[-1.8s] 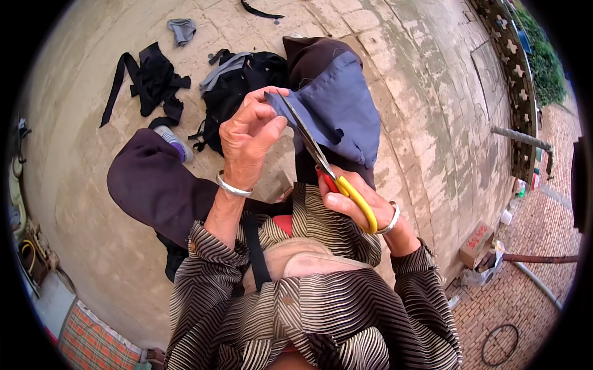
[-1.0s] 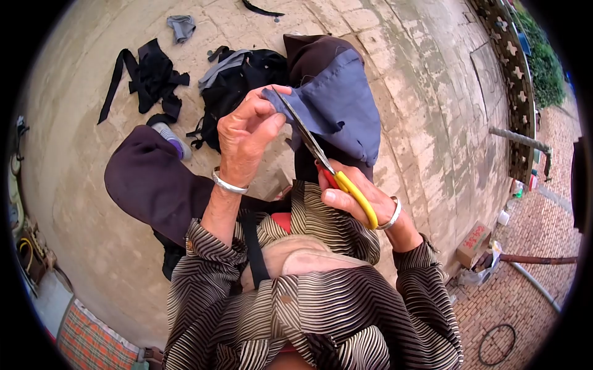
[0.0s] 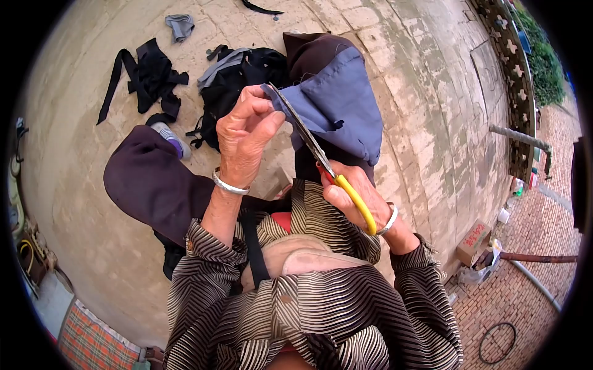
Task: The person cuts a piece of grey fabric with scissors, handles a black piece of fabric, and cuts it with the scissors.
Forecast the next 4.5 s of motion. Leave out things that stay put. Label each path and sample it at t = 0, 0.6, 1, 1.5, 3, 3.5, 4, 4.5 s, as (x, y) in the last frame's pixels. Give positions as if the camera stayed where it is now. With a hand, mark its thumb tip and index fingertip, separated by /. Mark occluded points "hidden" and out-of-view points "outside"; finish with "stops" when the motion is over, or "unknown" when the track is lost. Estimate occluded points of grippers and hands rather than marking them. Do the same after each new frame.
scissors with yellow and red handles: (324, 165) (323, 164) (326, 171) (321, 163) (314, 158) (312, 155) (314, 156) (317, 150)
left hand: (282, 119)/(276, 114) (277, 119)/(276, 116) (272, 120)/(266, 117) (278, 121)/(272, 118) (280, 125)/(277, 127) (282, 128)/(280, 126) (282, 131)/(284, 128) (291, 135)/(294, 130)
right hand: (313, 193)/(334, 185) (316, 201)/(329, 187) (323, 207)/(333, 194) (314, 198)/(327, 184) (304, 180)/(315, 178) (299, 188)/(314, 169) (301, 179)/(317, 174) (301, 164)/(323, 177)

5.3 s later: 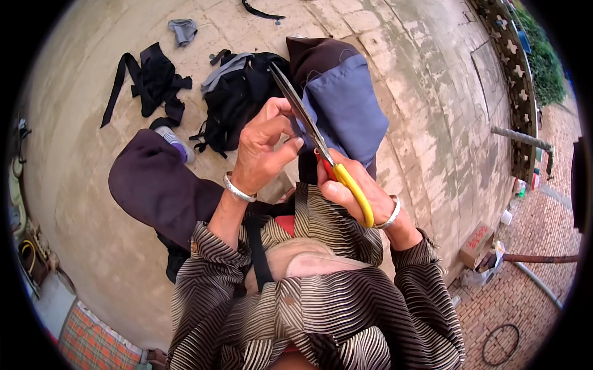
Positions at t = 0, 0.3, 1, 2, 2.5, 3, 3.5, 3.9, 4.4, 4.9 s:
scissors with yellow and red handles: (325, 154) (329, 153) (420, 144) (435, 136) (429, 135) (403, 158) (357, 170) (357, 162) (419, 188) (419, 188)
blue-grey fabric piece: (346, 108) (347, 109) (342, 114) (359, 122) (350, 129) (350, 133) (341, 135) (327, 133) (331, 139) (346, 154)
left hand: (293, 143)/(294, 141) (296, 143)/(290, 142) (247, 114)/(235, 104) (355, 187)/(366, 182) (355, 219)/(364, 209) (346, 123)/(319, 98) (337, 118)/(334, 109) (321, 118)/(319, 109) (333, 119)/(329, 114) (328, 146)/(328, 138)
right hand: (317, 190)/(328, 178) (326, 189)/(331, 181) (394, 147)/(402, 152) (400, 136)/(415, 135) (401, 135)/(408, 136) (386, 158)/(386, 163) (350, 173)/(353, 179) (354, 171)/(358, 169) (373, 188)/(390, 174) (390, 177)/(395, 174)

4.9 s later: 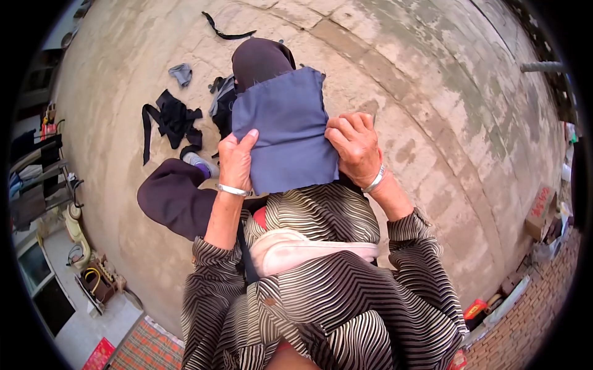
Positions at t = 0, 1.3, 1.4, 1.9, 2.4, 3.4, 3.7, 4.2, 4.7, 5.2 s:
blue-grey fabric piece: (285, 132) (280, 139) (279, 139) (282, 130) (277, 117) (281, 115) (275, 118) (255, 129) (233, 182) (337, 147)
left hand: (256, 131)/(260, 124) (252, 141)/(255, 132) (252, 139)/(255, 130) (249, 142)/(253, 136) (251, 160)/(221, 110) (250, 127)/(245, 114) (244, 128)/(240, 111) (227, 139)/(234, 124) (206, 182)/(219, 166) (220, 138)/(238, 128)
right hand: (336, 140)/(334, 134) (346, 142)/(335, 124) (332, 156)/(317, 143) (330, 130)/(333, 131) (313, 105)/(328, 119) (311, 97)/(323, 112) (315, 97)/(324, 84) (268, 165)/(250, 115) (249, 173)/(233, 152) (354, 150)/(349, 143)

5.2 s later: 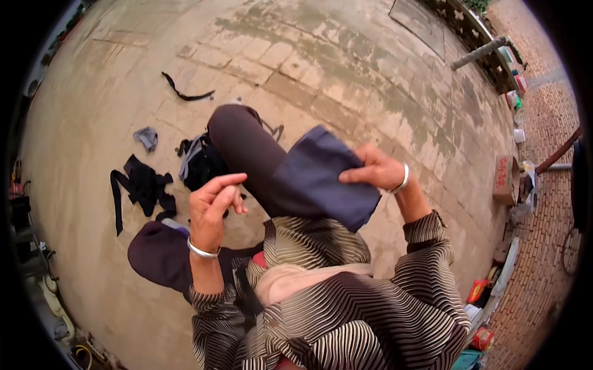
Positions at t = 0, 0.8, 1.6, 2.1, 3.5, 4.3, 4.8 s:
blue-grey fabric piece: (326, 179) (372, 211) (355, 215) hidden hidden hidden hidden
black garment with grey lining: (201, 165) (201, 165) (201, 165) (207, 164) (157, 165) (179, 183) (176, 167)
left hand: (231, 187)/(243, 178) (205, 186)/(209, 183) (200, 192)/(204, 189) (212, 184)/(214, 184) (111, 194)/(107, 187) (111, 244)/(108, 242) (181, 191)/(155, 173)
right hand: (342, 178)/(336, 174) (374, 212)/(374, 210) (368, 204)/(367, 204) (271, 87)/(272, 79) (199, 181)/(198, 160) (229, 164)/(227, 162) (180, 149)/(178, 149)

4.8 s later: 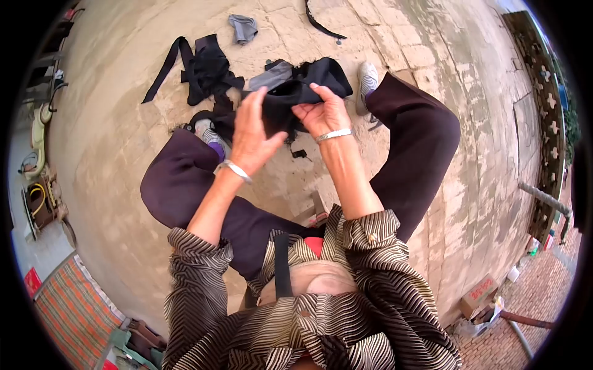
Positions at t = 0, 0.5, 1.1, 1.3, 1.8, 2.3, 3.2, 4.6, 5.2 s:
black garment with grey lining: (287, 97) (278, 122) (284, 122) (288, 123) (287, 125) (293, 127) (269, 133) (281, 128) (281, 128)
left hand: (278, 130)/(265, 89) (251, 119)/(257, 102) (243, 125)/(252, 104) (247, 122)/(253, 107) (256, 115)/(271, 102) (267, 131)/(264, 126) (257, 116)/(260, 116) (279, 130)/(281, 128) (280, 136)/(284, 131)
right hand: (311, 85)/(308, 82) (310, 108)/(312, 94) (319, 109)/(314, 101) (325, 108)/(317, 104) (323, 123)/(326, 113) (342, 108)/(345, 105) (283, 140)/(294, 129) (291, 133)/(294, 129) (290, 131)/(289, 127)

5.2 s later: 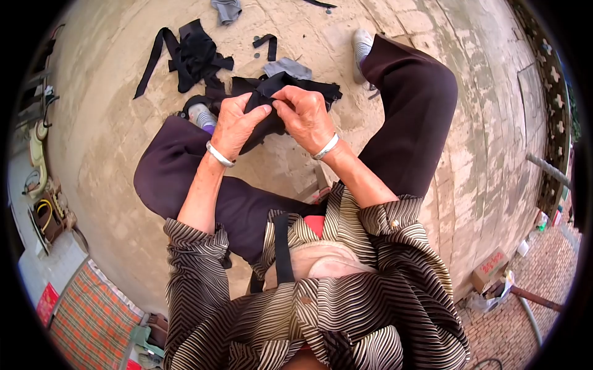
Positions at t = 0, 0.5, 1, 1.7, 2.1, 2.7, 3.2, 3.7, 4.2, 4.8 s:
black garment with grey lining: (269, 102) (272, 110) (265, 113) (254, 111) (294, 110) (289, 93) (253, 89) (250, 94) (262, 88) (304, 97)
left hand: (268, 110)/(272, 104) (269, 107)/(278, 98) (245, 106)/(252, 97) (215, 78)/(224, 74) (275, 117)/(267, 95) (281, 112)/(273, 107) (214, 85)/(223, 79) (210, 82)/(220, 83) (210, 54)/(212, 68) (283, 95)/(282, 85)
right hand: (277, 103)/(276, 99) (280, 101)/(281, 103) (283, 96)/(284, 105) (298, 101)/(298, 105) (306, 89)/(301, 89) (311, 63)/(307, 62) (293, 102)/(290, 92) (276, 93)/(275, 85) (296, 52)/(292, 57) (296, 51)/(293, 54)

